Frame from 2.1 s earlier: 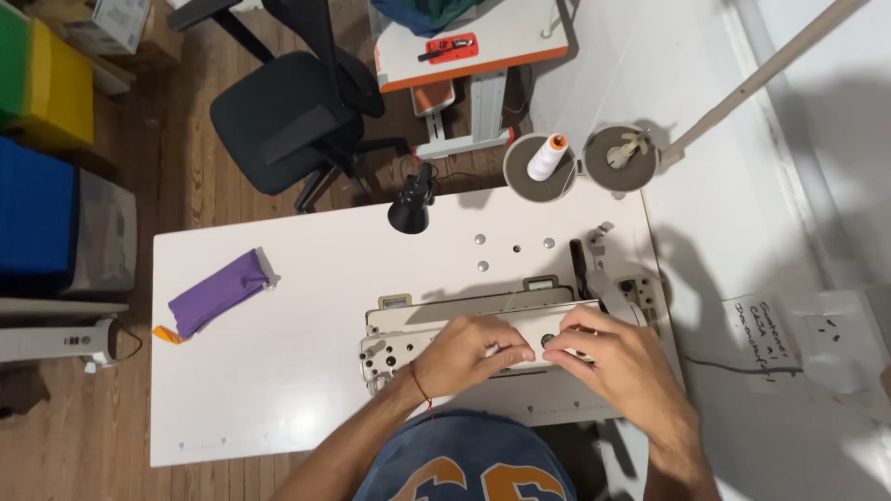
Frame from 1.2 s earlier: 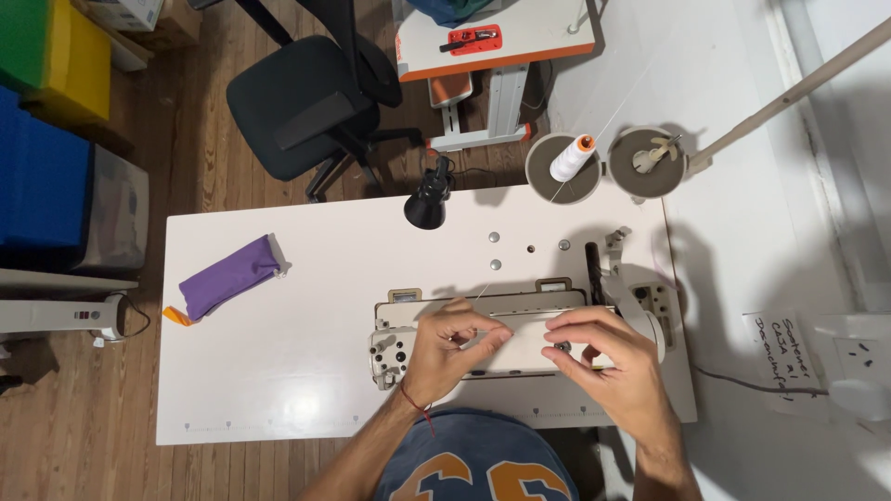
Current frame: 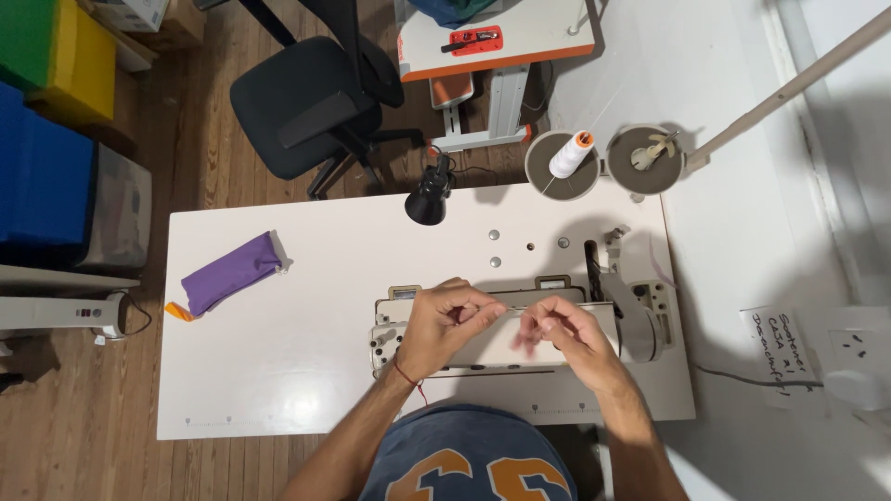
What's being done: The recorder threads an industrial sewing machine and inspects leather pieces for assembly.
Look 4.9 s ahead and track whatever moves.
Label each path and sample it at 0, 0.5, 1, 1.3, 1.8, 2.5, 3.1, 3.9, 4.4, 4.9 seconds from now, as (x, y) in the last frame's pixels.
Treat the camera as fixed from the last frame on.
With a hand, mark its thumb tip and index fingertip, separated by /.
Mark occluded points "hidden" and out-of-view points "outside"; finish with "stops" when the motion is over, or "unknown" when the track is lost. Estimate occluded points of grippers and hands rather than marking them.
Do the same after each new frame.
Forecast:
white sewing thread: (518, 310) (515, 306) (505, 299) (503, 299) (497, 297) (492, 297) (489, 288) (505, 253) (515, 268) (559, 301)
left hand: (497, 314)/(499, 306) (489, 299)/(488, 294) (469, 279)/(471, 276) (465, 275)/(467, 274) (449, 265)/(453, 267) (441, 257)/(446, 263) (435, 258)/(442, 262) (457, 197)/(458, 160) (493, 127)/(506, 85) (550, 309)/(559, 262)
right hand: (543, 319)/(535, 326) (557, 323)/(557, 330) (559, 332)/(556, 342) (559, 335)/(558, 347) (558, 342)/(556, 348) (551, 344)/(558, 348) (556, 326)/(544, 318) (568, 317)/(564, 305) (527, 315)/(527, 309) (571, 318)/(568, 308)

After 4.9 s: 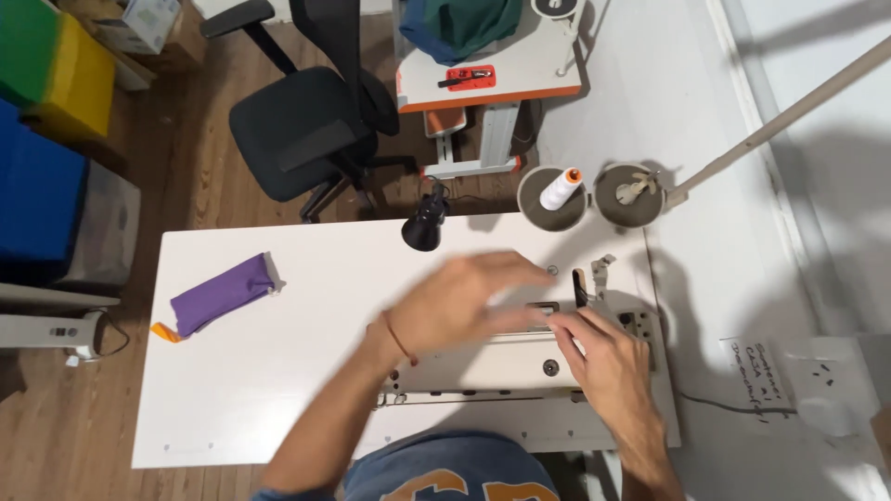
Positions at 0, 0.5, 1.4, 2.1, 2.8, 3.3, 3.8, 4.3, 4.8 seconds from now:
white sewing thread: (546, 315) (539, 322) (527, 329) (526, 327) (522, 328) (525, 329) (510, 322) (511, 335) (504, 332)
left hand: (536, 318)/(545, 274) (535, 332)/(532, 317) (516, 336)/(516, 328) (512, 334)/(510, 328) (514, 338)/(513, 329) (512, 338)/(513, 329) (497, 332)/(499, 327) (505, 344)/(505, 328) (499, 333)/(499, 333)
right hand: (556, 332)/(554, 321) (549, 328)/(549, 317) (542, 336)/(537, 325) (542, 330)/(540, 318) (536, 337)/(527, 317) (542, 337)/(541, 322) (525, 325)/(523, 314) (525, 346)/(518, 339) (512, 342)/(523, 321)

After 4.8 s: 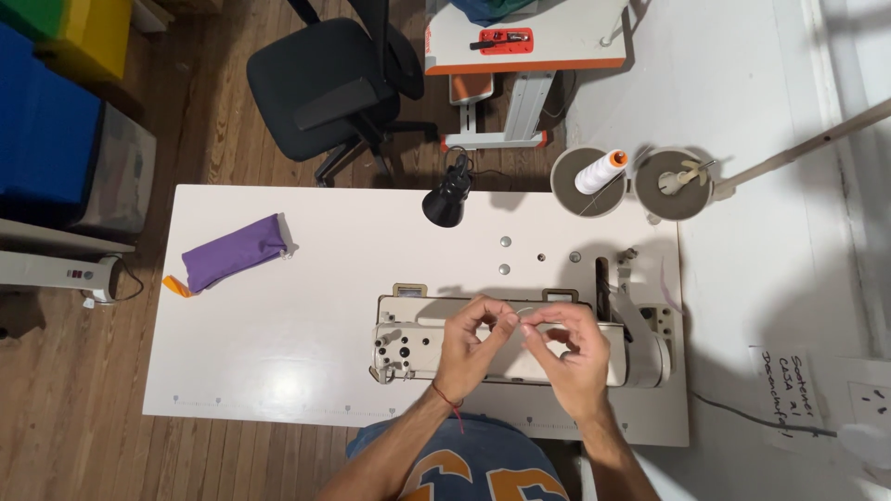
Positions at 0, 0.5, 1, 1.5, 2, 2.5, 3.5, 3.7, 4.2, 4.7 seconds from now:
white sewing thread: (519, 320) (524, 323) (527, 327) (527, 330) (527, 318) (535, 305) (554, 326) (556, 338) (571, 339) (543, 363)
left hand: (514, 321)/(513, 321) (517, 328)/(518, 323) (520, 337)/(521, 326) (519, 329)/(525, 329) (512, 325)/(514, 316) (507, 315)/(515, 320) (514, 338)/(530, 324) (557, 367)/(555, 326) (542, 366)/(544, 354) (547, 371)/(545, 354)
right hand: (526, 332)/(540, 311) (530, 329)/(534, 317) (533, 332)/(534, 322) (533, 336)/(534, 321) (543, 321)/(539, 316) (570, 319)/(554, 320) (587, 330)/(584, 330) (603, 331)/(599, 326) (597, 337)/(601, 332) (603, 342)/(612, 341)

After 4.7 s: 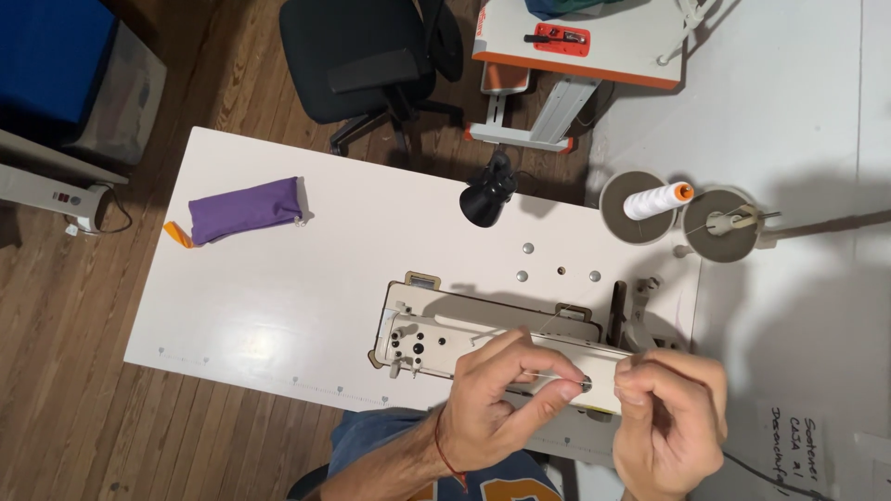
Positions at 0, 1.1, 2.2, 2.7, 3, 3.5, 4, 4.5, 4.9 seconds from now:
white sewing thread: (564, 379) hidden hidden (489, 298) (499, 298) (507, 294) (493, 294) stops

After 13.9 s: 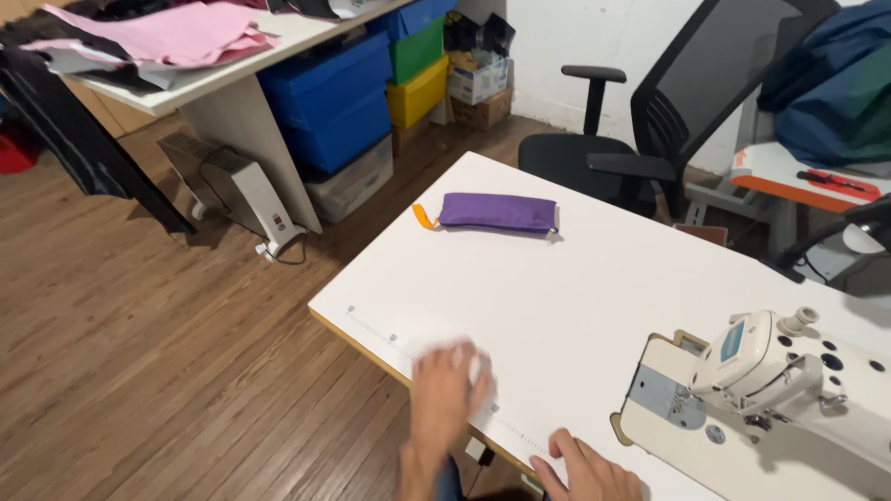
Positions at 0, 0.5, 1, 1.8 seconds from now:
purple fabric pouch with orange tab: (497, 212) (502, 206) (517, 243) (479, 329)
left hand: (486, 372)/(477, 347) (490, 235)/(477, 203) (509, 285)/(498, 251) (483, 291)/(455, 250)

